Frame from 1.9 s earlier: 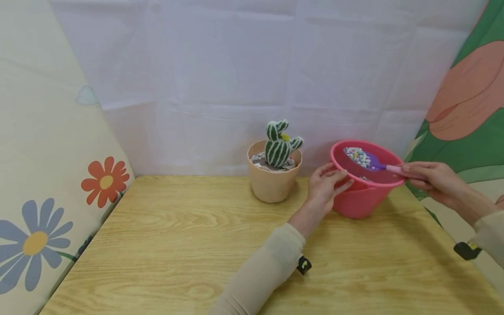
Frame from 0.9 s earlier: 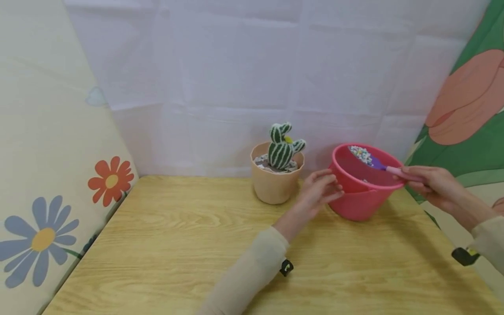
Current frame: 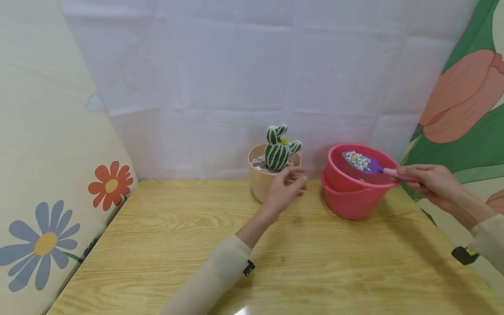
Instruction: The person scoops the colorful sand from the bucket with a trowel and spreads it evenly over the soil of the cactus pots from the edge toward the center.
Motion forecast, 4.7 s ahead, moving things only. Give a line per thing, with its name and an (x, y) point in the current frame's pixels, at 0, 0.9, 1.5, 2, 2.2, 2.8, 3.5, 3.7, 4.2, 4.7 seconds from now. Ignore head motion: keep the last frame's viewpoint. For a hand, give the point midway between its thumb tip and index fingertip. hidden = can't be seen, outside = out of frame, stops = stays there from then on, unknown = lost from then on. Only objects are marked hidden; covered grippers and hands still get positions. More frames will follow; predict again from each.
purple trowel with pink handle: (379, 169) (360, 169) (347, 172) (335, 169) (332, 166) (310, 167) (295, 170) (292, 170) (285, 169) (287, 169)
left hand: (289, 174) (242, 155) (232, 154) stops
right hand: (377, 169) (362, 168) (349, 169) (335, 165) (330, 163) (309, 165) (291, 167) (289, 168) stops

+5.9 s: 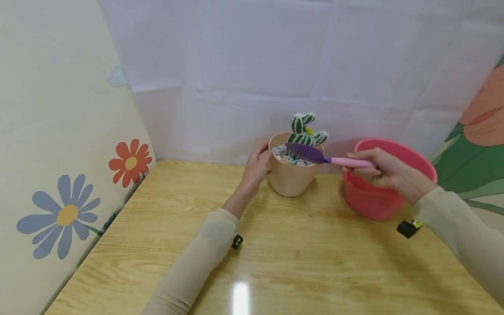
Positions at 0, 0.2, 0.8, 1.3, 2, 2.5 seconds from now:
purple trowel with pink handle: (325, 159) (330, 163) (342, 159) (357, 157) (384, 152) hidden
left hand: (255, 145) (255, 146) (254, 143) (268, 143) (293, 156) unknown
right hand: (326, 157) (332, 161) (346, 161) (360, 160) (384, 155) unknown

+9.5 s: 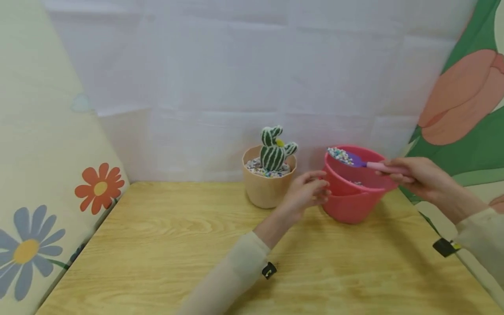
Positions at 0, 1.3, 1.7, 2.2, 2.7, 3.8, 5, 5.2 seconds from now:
purple trowel with pink handle: (362, 164) (319, 172) (303, 175) (283, 173) (262, 172) (256, 164) (294, 164) (310, 163)
left hand: (308, 177) (236, 168) (223, 164) (229, 168) (230, 171) (231, 171) (232, 167) (233, 166)
right hand: (364, 162) (319, 170) (300, 174) (276, 175) (256, 174) (250, 167) (295, 166) (313, 166)

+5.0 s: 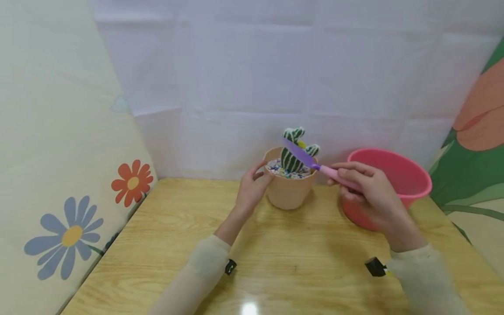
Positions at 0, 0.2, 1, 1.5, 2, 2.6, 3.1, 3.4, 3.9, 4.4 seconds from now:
purple trowel with pink handle: (316, 165) (332, 166) (396, 166) (401, 177) (399, 177) (393, 175) (390, 177) (385, 178) (385, 178) hidden
left hand: (253, 166) (254, 166) (262, 166) (257, 163) (255, 165) (239, 169) stops
right hand: (316, 168) (334, 168) (387, 167) (395, 170) (393, 166) (392, 157) (380, 171) (374, 175) (383, 169) unknown

